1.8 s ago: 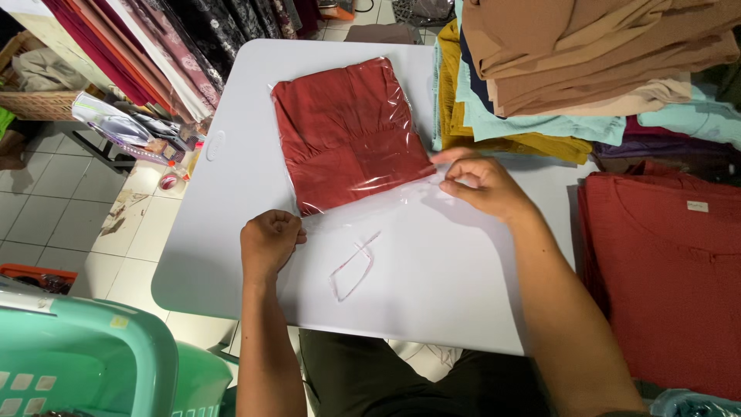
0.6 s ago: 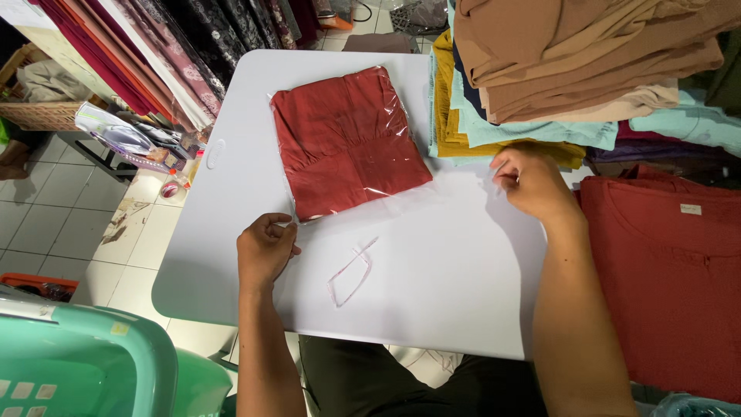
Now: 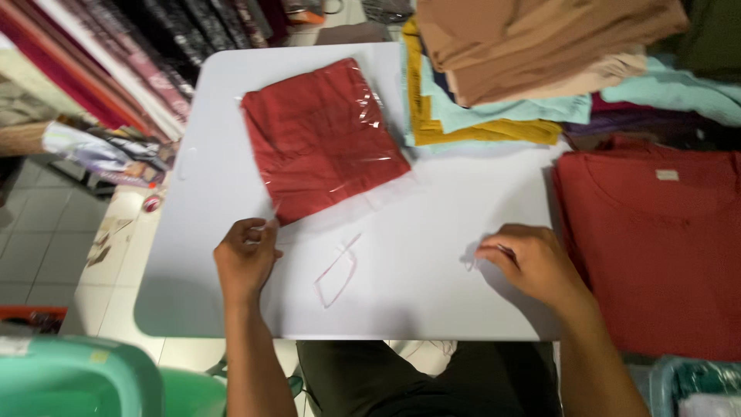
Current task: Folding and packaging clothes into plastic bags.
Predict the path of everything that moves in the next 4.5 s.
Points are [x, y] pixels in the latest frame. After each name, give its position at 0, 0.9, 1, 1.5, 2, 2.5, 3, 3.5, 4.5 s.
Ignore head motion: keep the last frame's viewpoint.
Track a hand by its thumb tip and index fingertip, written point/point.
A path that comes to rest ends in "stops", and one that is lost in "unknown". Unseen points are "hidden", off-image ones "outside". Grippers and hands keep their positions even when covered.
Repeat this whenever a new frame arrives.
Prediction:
left hand: [269, 226]/[262, 225] [265, 229]/[259, 222] [270, 228]/[266, 222] [264, 229]/[268, 214] [277, 241]/[279, 241] [276, 244]/[277, 245] [248, 216]/[255, 218] [256, 218]/[260, 220] [284, 208]/[290, 206]
right hand: [478, 248]/[477, 252] [667, 381]/[639, 358] [631, 375]/[652, 366] [469, 207]/[459, 204] [414, 179]/[413, 180] [413, 176]/[415, 180] [408, 158]/[405, 160] [401, 163]/[406, 168] [386, 180]/[379, 174]

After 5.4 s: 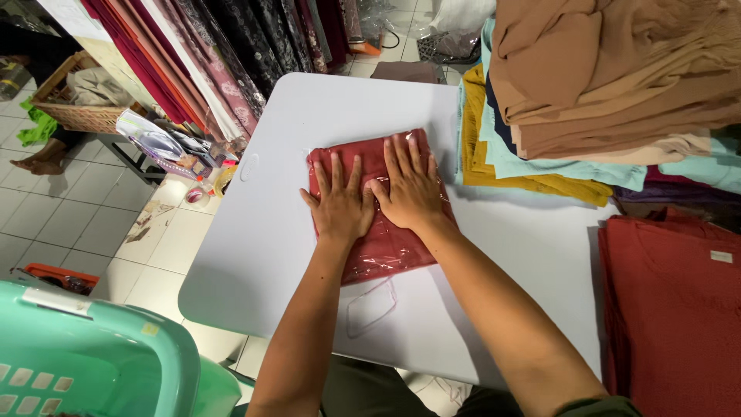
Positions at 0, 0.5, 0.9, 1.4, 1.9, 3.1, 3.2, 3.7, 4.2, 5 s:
red shirt in clear plastic bag: [377, 206] [380, 203] [379, 204] [383, 212] [397, 207] [380, 220] [380, 223] [354, 217] stops
left hand: [369, 185]/[357, 160] [369, 184]/[360, 162] [368, 187]/[359, 165] [305, 180]/[282, 169] [250, 189]/[256, 190] [326, 201]/[304, 178] [319, 194]/[302, 178] [361, 235]/[338, 202] [362, 218]/[352, 201] [366, 219]/[355, 206]
right hand: [372, 182]/[388, 143] [371, 181]/[384, 153] [371, 179]/[384, 155] [375, 191]/[383, 159] [331, 229]/[344, 224] [421, 242]/[445, 253] [425, 237]/[459, 256] [460, 217]/[435, 215] [432, 213]/[429, 208] [446, 224]/[450, 220]

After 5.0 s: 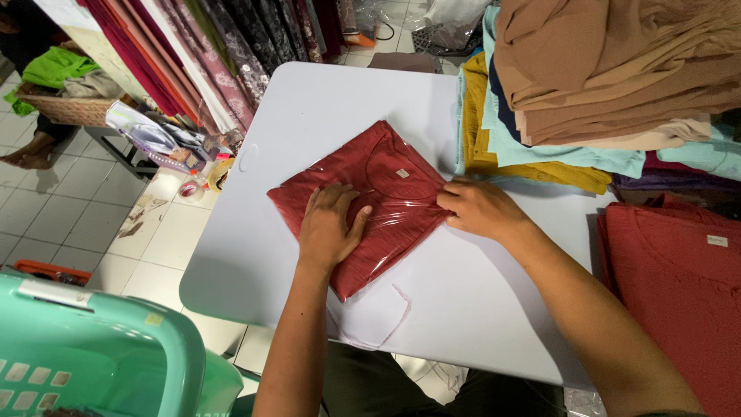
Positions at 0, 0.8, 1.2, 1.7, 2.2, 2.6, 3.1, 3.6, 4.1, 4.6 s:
red shirt in clear plastic bag: [359, 207] [362, 207] [364, 208] [365, 209] [370, 207] [367, 208] [372, 212] [374, 214] [162, 283] outside
left hand: [369, 207]/[358, 195] [362, 202]/[352, 197] [363, 204]/[353, 196] [364, 206]/[354, 198] [420, 230]/[388, 179] [423, 243]/[386, 187] [317, 210]/[286, 217] [304, 214]/[293, 216] [38, 347]/[34, 348] outside
right hand: [447, 213]/[452, 208] [456, 202]/[460, 206] [462, 222]/[458, 207] [458, 212]/[462, 221] [397, 189]/[391, 152] [395, 205]/[390, 171] [409, 169]/[428, 147] [424, 188]/[440, 187] [209, 220]/[224, 204] outside

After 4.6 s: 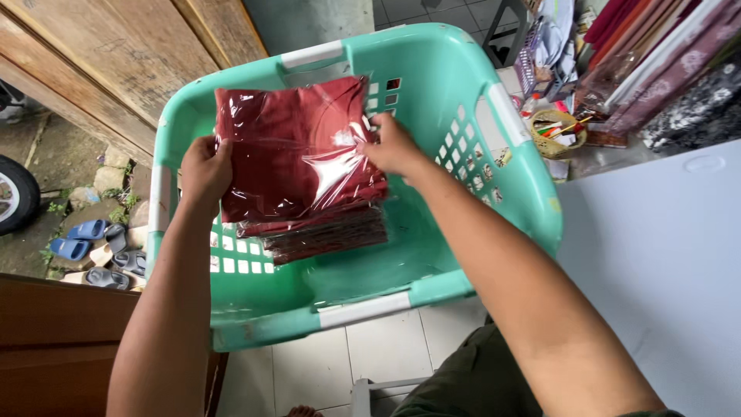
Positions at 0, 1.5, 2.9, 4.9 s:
left hand: [227, 140]/[221, 140] [298, 172]/[272, 153] outside unknown
right hand: [355, 149]/[369, 121] [308, 170]/[311, 141] outside outside

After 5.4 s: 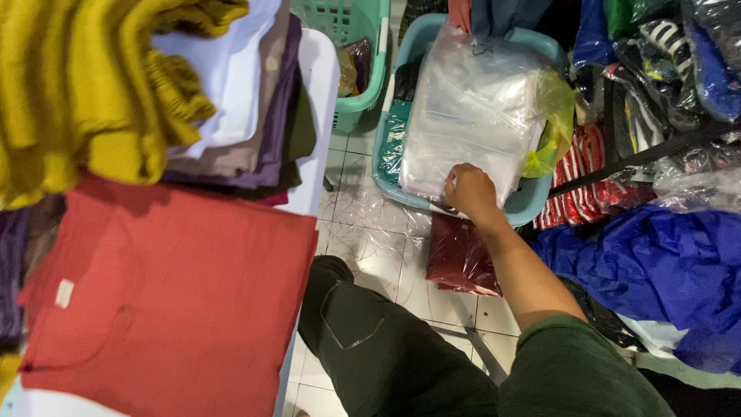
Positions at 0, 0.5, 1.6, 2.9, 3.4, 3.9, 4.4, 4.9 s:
empty clear plastic bag: [465, 133] [459, 211] outside outside outside outside outside outside
right hand: [449, 183]/[452, 182] [410, 157]/[408, 152] outside outside outside outside [296, 387]/[184, 373] [246, 348]/[193, 355]

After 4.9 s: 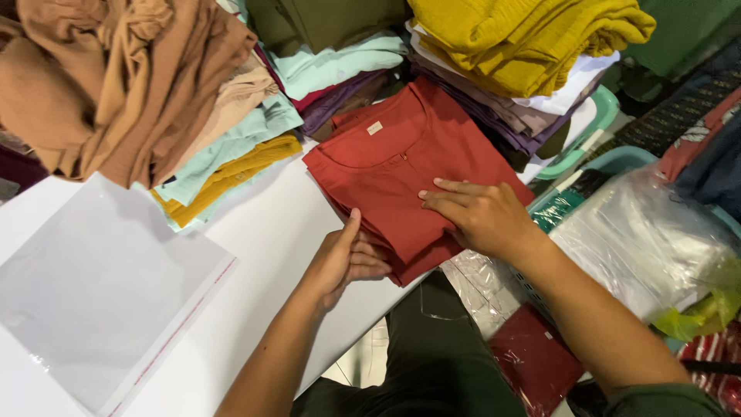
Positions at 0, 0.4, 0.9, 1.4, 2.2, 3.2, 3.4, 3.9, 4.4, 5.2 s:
empty clear plastic bag: [106, 290] [106, 290] [106, 290] [106, 290] [106, 290] [106, 290] [106, 290] [24, 335] [38, 322] [34, 327]
folded red shirt: [415, 180] [374, 208] [233, 311] [248, 298] [181, 320] [165, 289] [165, 287] [153, 275] [146, 268] [151, 292]
left hand: [357, 208]/[379, 242] [310, 205]/[318, 203] [149, 350]/[158, 335] [171, 332]/[132, 346] [75, 386]/[64, 403] [47, 286]/[125, 274] [61, 288]/[78, 284] [64, 395]/[60, 393] [39, 359]/[37, 351] [41, 380]/[33, 347]
right hand: [446, 230]/[426, 206] [374, 267]/[349, 252] outside/[217, 375] [256, 254]/[270, 231] [180, 277]/[193, 263] [86, 321]/[123, 286] [126, 332]/[127, 266] [136, 294]/[109, 267] [137, 283]/[101, 256] [158, 296]/[116, 303]

